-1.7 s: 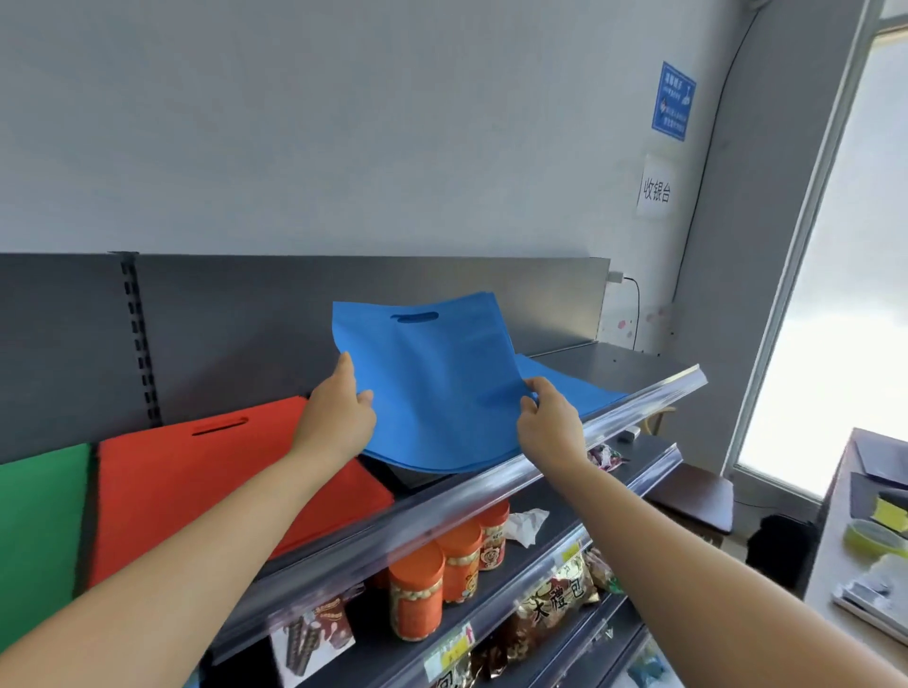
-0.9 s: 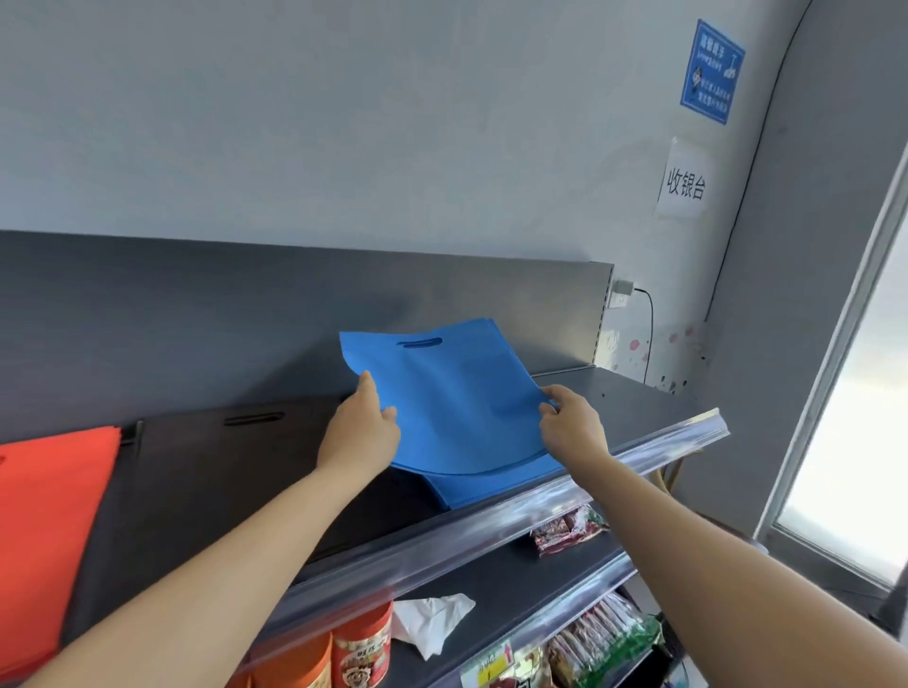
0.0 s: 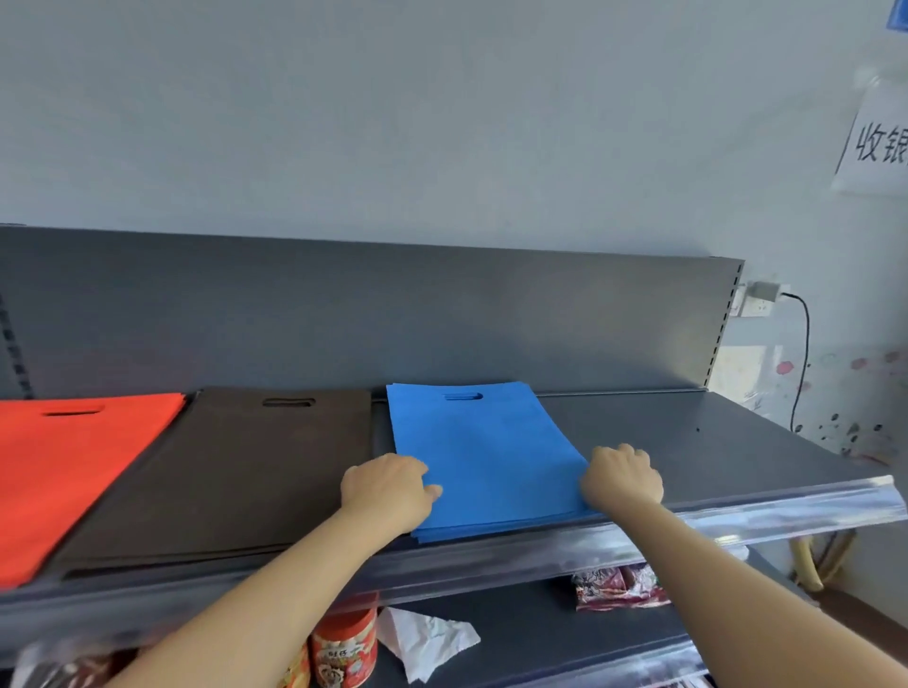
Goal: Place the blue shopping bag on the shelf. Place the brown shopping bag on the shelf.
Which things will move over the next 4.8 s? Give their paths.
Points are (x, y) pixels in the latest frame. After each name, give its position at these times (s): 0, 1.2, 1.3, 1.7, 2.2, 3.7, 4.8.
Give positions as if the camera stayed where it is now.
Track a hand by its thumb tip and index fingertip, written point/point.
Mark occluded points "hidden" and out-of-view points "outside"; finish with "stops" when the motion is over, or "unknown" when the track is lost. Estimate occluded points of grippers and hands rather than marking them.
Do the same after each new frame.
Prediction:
blue shopping bag: (482, 454) (311, 456) stops
left hand: (437, 475)/(419, 470) outside outside unknown
right hand: (600, 472)/(598, 467) outside outside outside unknown

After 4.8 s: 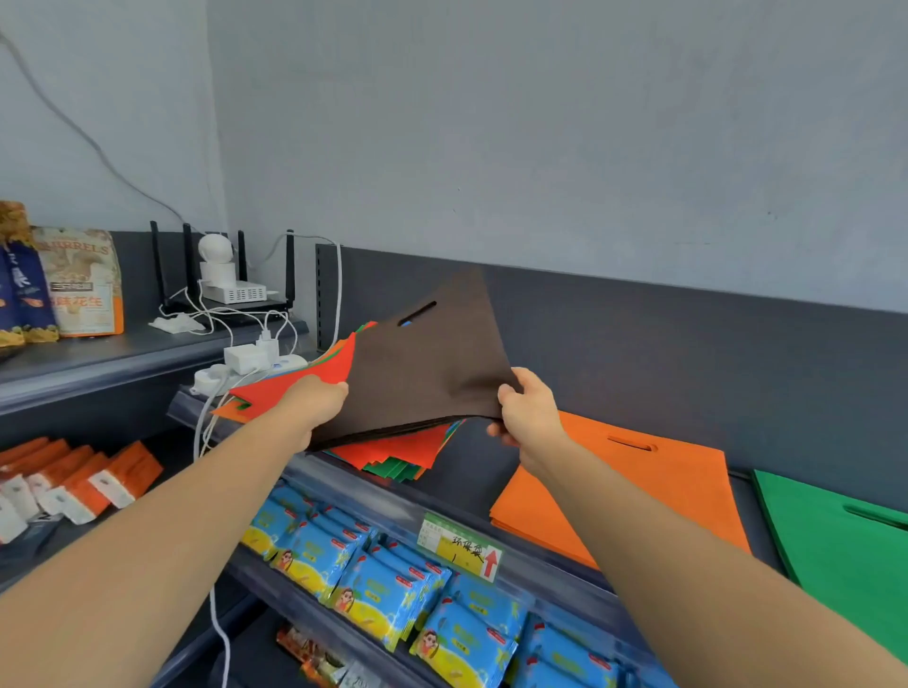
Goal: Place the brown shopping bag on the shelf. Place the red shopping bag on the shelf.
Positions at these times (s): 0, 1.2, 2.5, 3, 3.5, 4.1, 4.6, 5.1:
brown shopping bag: (423, 366) outside outside outside outside stops
left hand: (343, 379)/(322, 383) (804, 528)/(752, 466) outside outside outside outside outside (423, 645)/(389, 607)
right hand: (512, 393)/(492, 374) outside unknown

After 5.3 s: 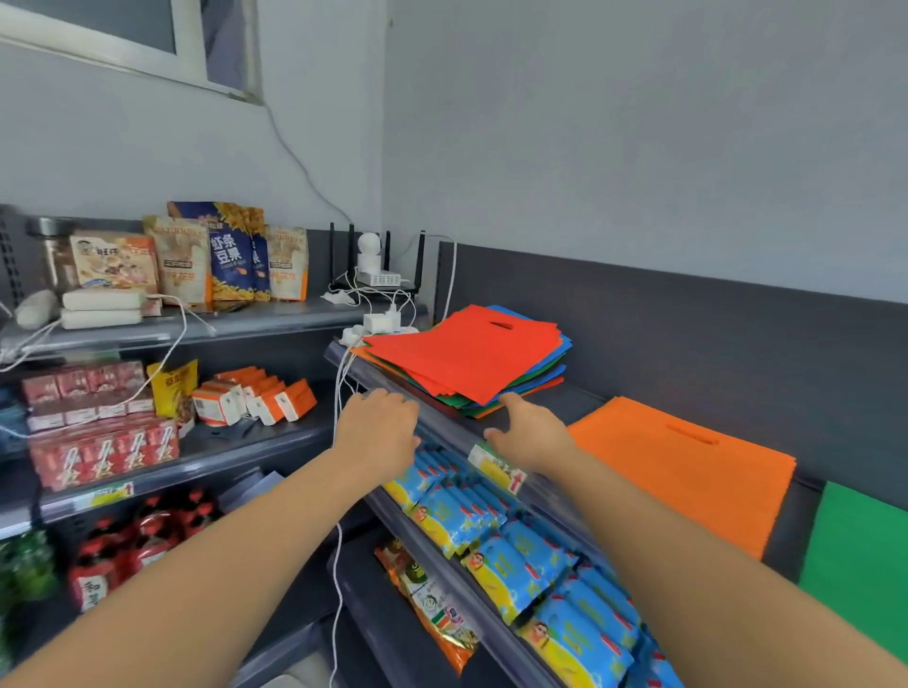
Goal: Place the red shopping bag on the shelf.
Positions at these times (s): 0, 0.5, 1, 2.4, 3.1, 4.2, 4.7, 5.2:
red shopping bag: (468, 349) (451, 344) (453, 333) (559, 309) (900, 481) outside outside outside
left hand: (423, 428)/(414, 405) (419, 385)/(421, 353) (424, 344)/(417, 355) (465, 337)/(471, 339) (685, 436)/(708, 416) outside outside outside
right hand: (486, 428)/(500, 398) (448, 391)/(460, 385) (465, 354)/(469, 361) (592, 339)/(574, 332) outside unknown

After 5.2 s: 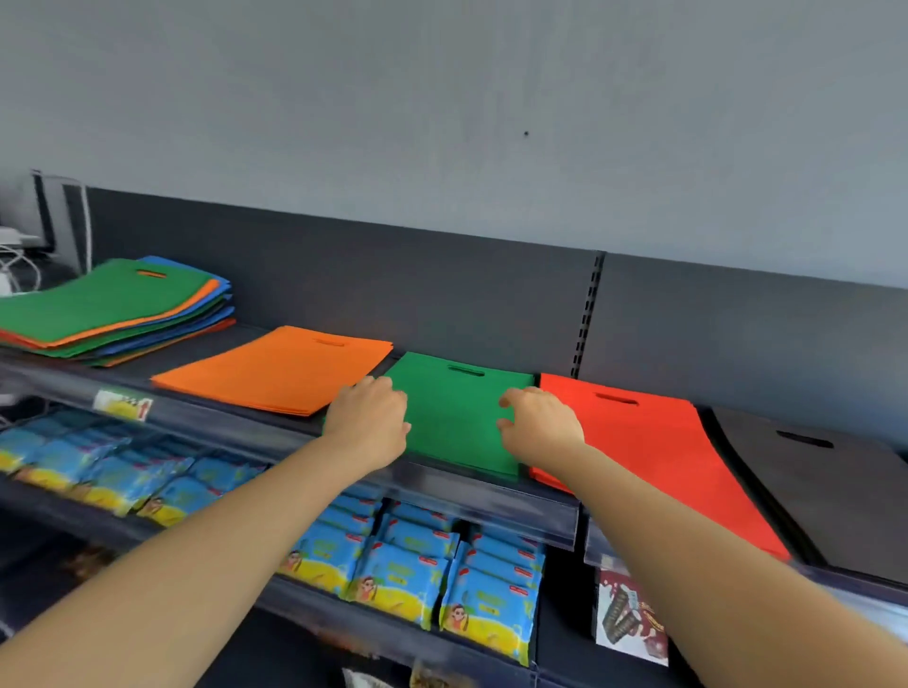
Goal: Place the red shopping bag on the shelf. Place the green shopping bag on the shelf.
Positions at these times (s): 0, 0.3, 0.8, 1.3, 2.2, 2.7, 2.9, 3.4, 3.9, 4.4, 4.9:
green shopping bag: (99, 301) (99, 301) (99, 301) (99, 301) (112, 285) (136, 300) (139, 304) (240, 311) (379, 346) (456, 383) (466, 410)
left hand: (410, 414)/(394, 407) (248, 406)/(234, 398) (18, 364)/(15, 340) outside (3, 296)/(1, 285) (6, 266)/(21, 281) outside (94, 297)/(113, 301) (257, 335)/(267, 330) (356, 372)/(361, 368) (359, 399)/(359, 403)
right hand: (503, 416)/(504, 398) (349, 409)/(359, 387) (123, 368)/(150, 349) (70, 330)/(83, 316) (116, 277)/(130, 299) (153, 322)/(141, 319) (151, 324)/(143, 319) (231, 325)/(255, 305) (396, 362)/(412, 340) (493, 411)/(509, 393) (510, 441)/(508, 440)

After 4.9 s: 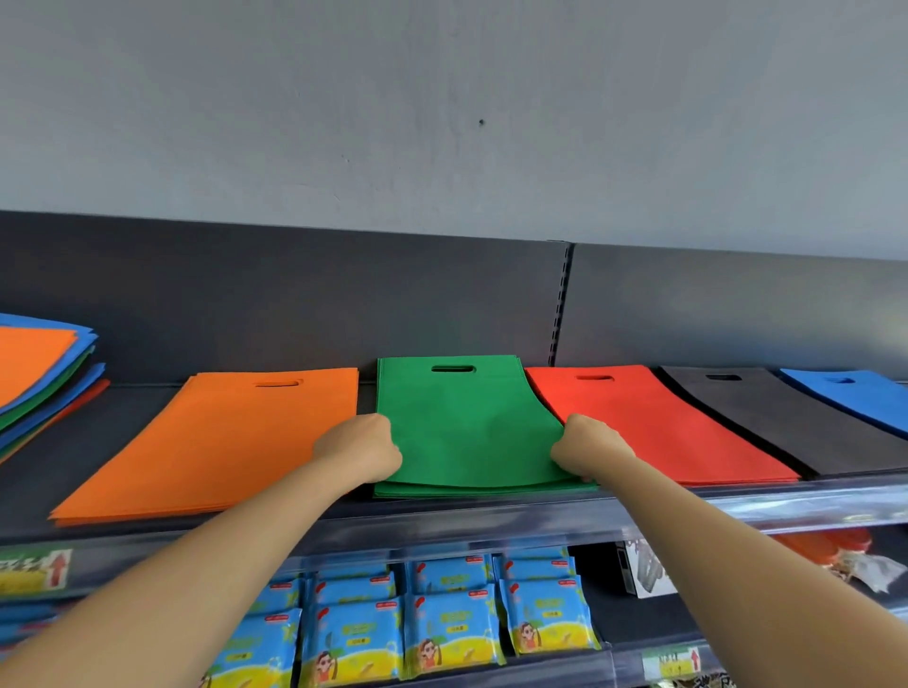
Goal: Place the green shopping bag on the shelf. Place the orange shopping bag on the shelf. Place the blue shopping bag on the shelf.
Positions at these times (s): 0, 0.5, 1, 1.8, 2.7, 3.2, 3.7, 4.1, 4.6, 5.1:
orange shopping bag: (26, 357) (26, 357) (26, 357) outside (5, 393) (64, 374) (217, 375) (261, 427) (240, 437) (218, 446)
left hand: (382, 447)/(382, 453) (382, 439)/(363, 454) (136, 466)/(112, 457) outside outside outside outside (83, 456)/(80, 475) (90, 479)/(86, 473) outside
right hand: (573, 449)/(568, 449) (513, 435)/(513, 431) (277, 454)/(280, 427) outside outside (88, 409)/(80, 389) (264, 386)/(280, 363) (332, 432)/(337, 427) (313, 450)/(327, 428) outside

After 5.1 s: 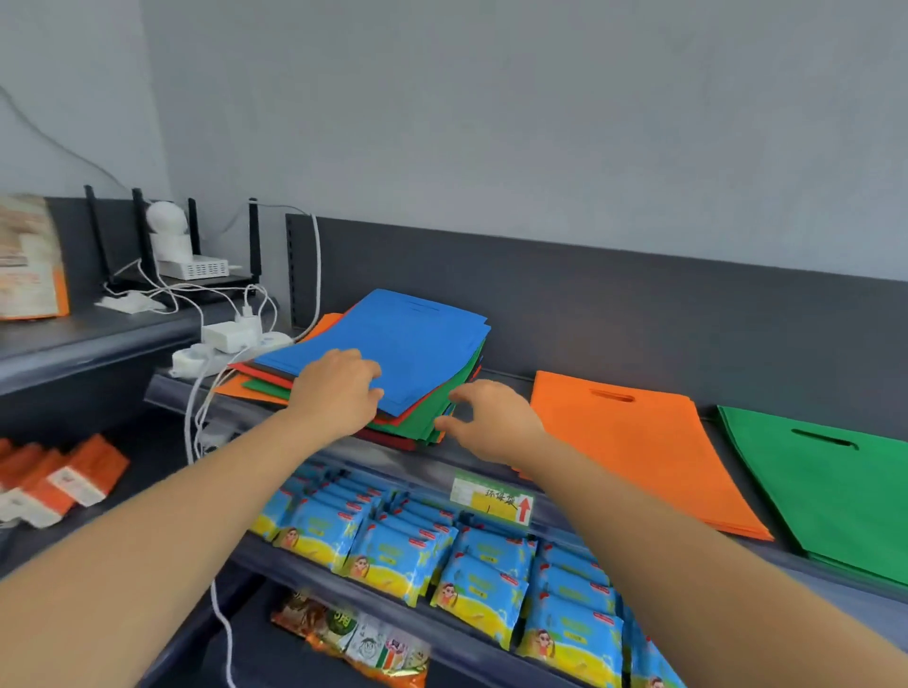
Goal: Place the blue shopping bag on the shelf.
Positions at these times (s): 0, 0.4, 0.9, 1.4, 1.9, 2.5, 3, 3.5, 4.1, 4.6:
blue shopping bag: (390, 345) (377, 340) (397, 334) (413, 344) (421, 347) (521, 330) (768, 393) outside outside outside
left hand: (382, 383)/(376, 366) (345, 390)/(342, 360) (346, 365)/(330, 339) (348, 369)/(331, 379) (346, 358)/(336, 373) (425, 354)/(434, 357) (629, 400)/(648, 397) outside outside outside
right hand: (434, 415)/(449, 396) (376, 406)/(397, 379) (441, 377)/(442, 376) (492, 338)/(475, 369) (487, 384)/(476, 368) (603, 379)/(594, 356) outside outside outside unknown

